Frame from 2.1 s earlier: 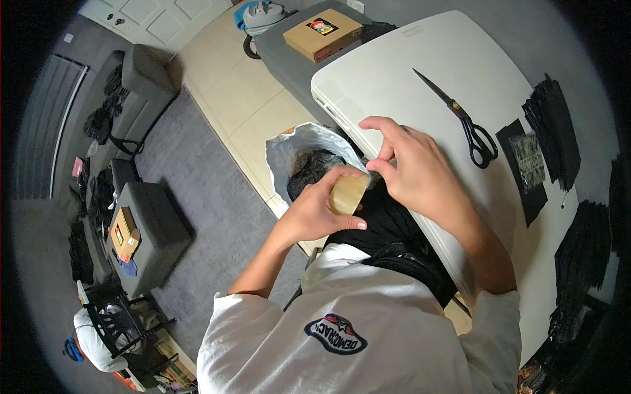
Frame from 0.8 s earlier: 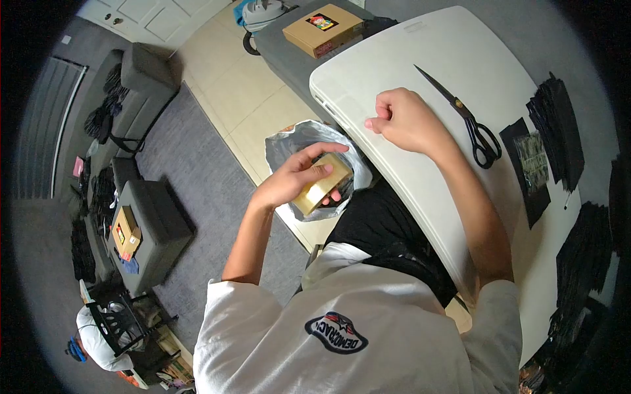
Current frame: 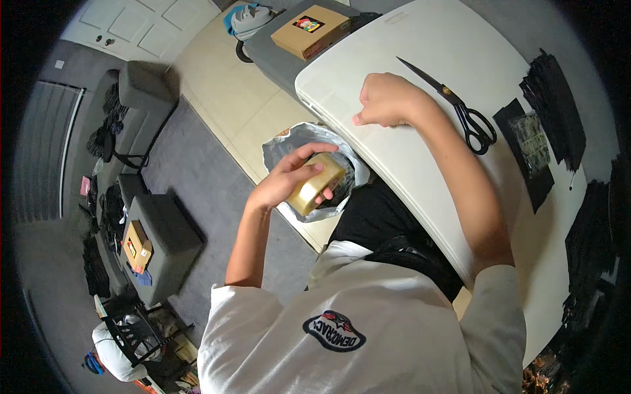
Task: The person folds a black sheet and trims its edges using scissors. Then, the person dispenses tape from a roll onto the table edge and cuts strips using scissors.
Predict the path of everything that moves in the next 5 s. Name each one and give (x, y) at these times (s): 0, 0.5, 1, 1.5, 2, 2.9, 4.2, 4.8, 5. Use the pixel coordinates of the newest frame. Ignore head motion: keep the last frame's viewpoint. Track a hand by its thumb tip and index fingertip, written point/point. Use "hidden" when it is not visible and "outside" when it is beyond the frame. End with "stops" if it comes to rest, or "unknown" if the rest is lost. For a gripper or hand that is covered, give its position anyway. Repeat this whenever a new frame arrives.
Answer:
roll of clear yellowish tape: (315, 184) (314, 184) (316, 183) (316, 183) (314, 184) (315, 184) (316, 198) (347, 207) (352, 208)
large black scissors: (451, 97) (451, 97) (451, 97) (453, 99) (459, 98) (405, 203) (409, 195) (467, 104) (464, 92)
left hand: (324, 167)/(337, 150) (322, 167)/(338, 150) (323, 166)/(340, 146) (322, 169)/(340, 147) (321, 167)/(341, 148) (323, 169)/(341, 149) (324, 190)/(345, 166) (359, 222)/(370, 179) (365, 223)/(376, 176)
right hand: (360, 124)/(379, 119) (374, 137)/(390, 127) (362, 181)/(363, 129) (482, 143)/(486, 128) (464, 152)/(463, 142) (415, 253)/(434, 249) (421, 253)/(446, 240) (474, 153)/(489, 147) (482, 132)/(483, 114)

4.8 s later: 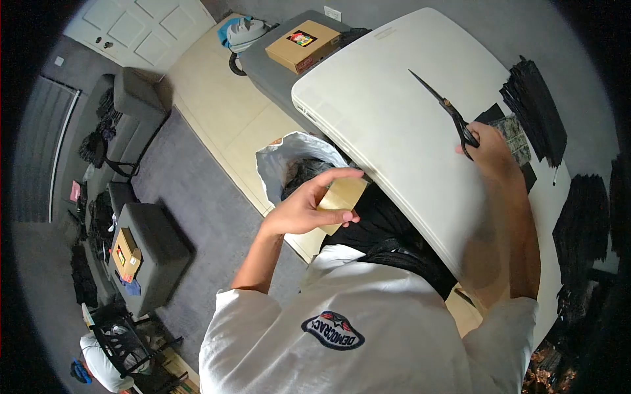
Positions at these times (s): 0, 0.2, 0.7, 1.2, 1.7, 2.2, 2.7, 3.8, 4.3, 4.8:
roll of clear yellowish tape: (341, 203) (346, 203) (354, 204) (346, 208) (328, 205) stops
left hand: (353, 216)/(362, 176) (358, 216)/(367, 174) (365, 224)/(373, 180) (354, 219)/(357, 186) (338, 190)/(344, 178) (335, 190)/(344, 174) (336, 191)/(346, 175) (335, 192)/(351, 171) (331, 195)/(353, 174) (333, 197)/(352, 176)
right hand: (457, 153)/(471, 147) (463, 134)/(464, 117) (376, 182)/(388, 180) (376, 162)/(391, 161) (373, 149)/(385, 152) (371, 146)/(387, 150) (373, 147)/(388, 150) (369, 208)/(365, 154) (372, 208)/(368, 158) (365, 192)/(369, 146)

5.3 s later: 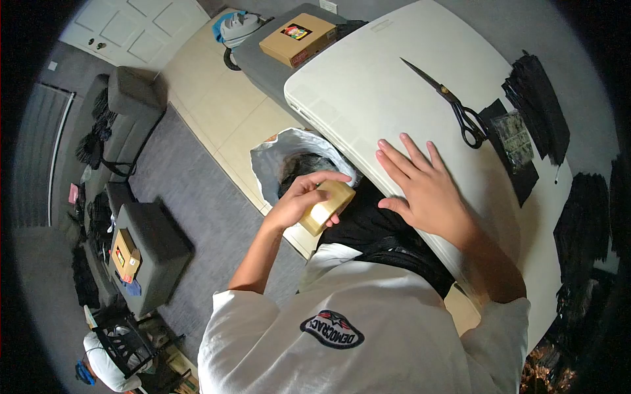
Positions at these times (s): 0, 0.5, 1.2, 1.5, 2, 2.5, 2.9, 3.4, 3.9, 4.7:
roll of clear yellowish tape: (326, 207) (330, 206) (329, 204) (330, 203) (331, 203) (332, 203) (331, 203) (325, 210) (349, 220) (366, 220)
large black scissors: (449, 97) (449, 97) (450, 99) (475, 138) (421, 230) (402, 217) (397, 204) (401, 214) (449, 123) (449, 117)
left hand: (328, 198)/(349, 181) (339, 192)/(351, 174) (339, 192)/(352, 176) (339, 191)/(351, 178) (338, 191)/(352, 177) (340, 191)/(352, 177) (340, 191)/(352, 177) (336, 202)/(348, 185) (359, 251)/(366, 199) (377, 249)/(380, 198)
right hand: (381, 205)/(382, 154) (366, 206)/(367, 155) (472, 140)/(472, 125) (485, 210)/(465, 197) (439, 283)/(446, 270) (412, 266)/(438, 260) (405, 256)/(434, 248) (414, 265)/(438, 250) (462, 169)/(476, 158) (389, 198)/(395, 192)

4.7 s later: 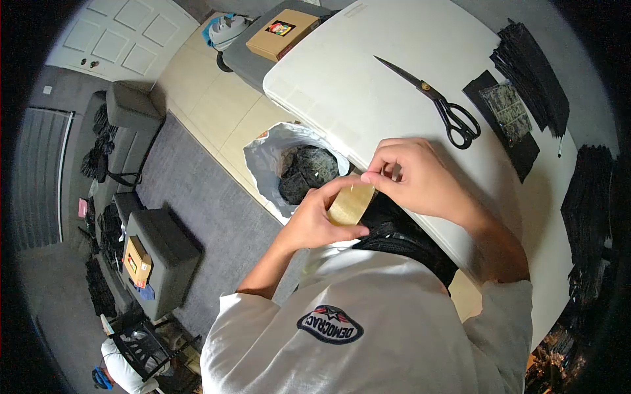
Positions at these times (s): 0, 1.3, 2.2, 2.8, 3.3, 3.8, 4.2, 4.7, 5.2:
roll of clear yellowish tape: (350, 205) (333, 209) stops
large black scissors: (432, 94) (432, 94) (432, 94) (432, 94) (432, 94) (430, 92) (428, 103) (418, 255) (417, 230)
left hand: (363, 234)/(363, 182) (344, 197)/(355, 173) stops
right hand: (368, 179)/(374, 173) (365, 145)/(385, 147) (365, 144)/(386, 145) (391, 161)/(430, 160) (372, 213)/(364, 160) (462, 131)/(456, 114) (454, 136)/(455, 133) (446, 316)/(448, 281) (429, 289)/(449, 271)

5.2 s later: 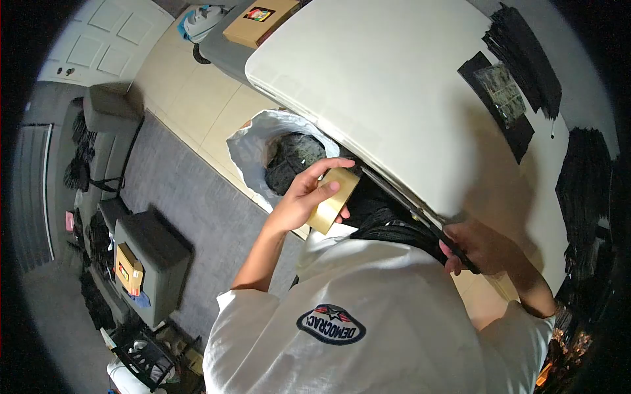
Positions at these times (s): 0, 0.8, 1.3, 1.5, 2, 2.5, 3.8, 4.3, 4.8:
roll of clear yellowish tape: (332, 200) (333, 200) (332, 203) (328, 213) (353, 201) (377, 210) (361, 222) (360, 215) (360, 213)
large black scissors: (421, 217) (407, 196) (405, 197) (415, 203) (453, 93) (451, 83) stops
left hand: (340, 186)/(351, 164) (340, 184)/(351, 165) (339, 188)/(351, 169) (339, 208)/(349, 182) (370, 232)/(366, 173) (385, 243)/(392, 195) (375, 219)/(378, 188) (373, 209)/(378, 180) (374, 209)/(377, 172)
right hand: (437, 276)/(454, 256) (419, 254)/(440, 241) (419, 257)/(441, 240) (438, 260)/(456, 238) (472, 132)/(482, 122) (418, 168)/(418, 156) (396, 164)/(409, 166) (395, 150)/(411, 152) (392, 149)/(409, 152)

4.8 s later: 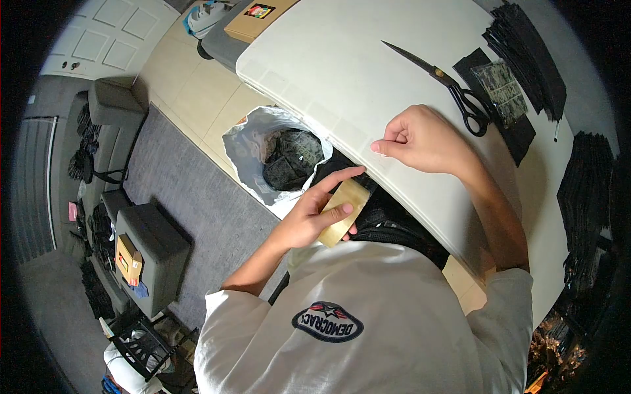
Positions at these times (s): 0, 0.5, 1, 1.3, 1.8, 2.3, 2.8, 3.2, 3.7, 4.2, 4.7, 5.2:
roll of clear yellowish tape: (342, 212) (341, 212) (341, 212) (341, 213) (342, 213) (341, 216) (342, 214) (343, 215) (341, 222) (339, 228) (367, 231) (375, 234)
large black scissors: (444, 79) (444, 79) (444, 79) (444, 79) (444, 79) (459, 91) (440, 233) (426, 228) (413, 215) (453, 181) (453, 91) (465, 99)
right hand: (377, 147)/(396, 151) (376, 145)/(397, 147) (402, 166)/(428, 159) (386, 214)/(371, 155) (473, 137)/(475, 110) (469, 137)/(462, 129) (455, 292)/(462, 267) (441, 283)/(454, 267) (429, 267)/(445, 259) (459, 233)/(473, 223) (465, 122)/(466, 104) (398, 216)/(412, 212)

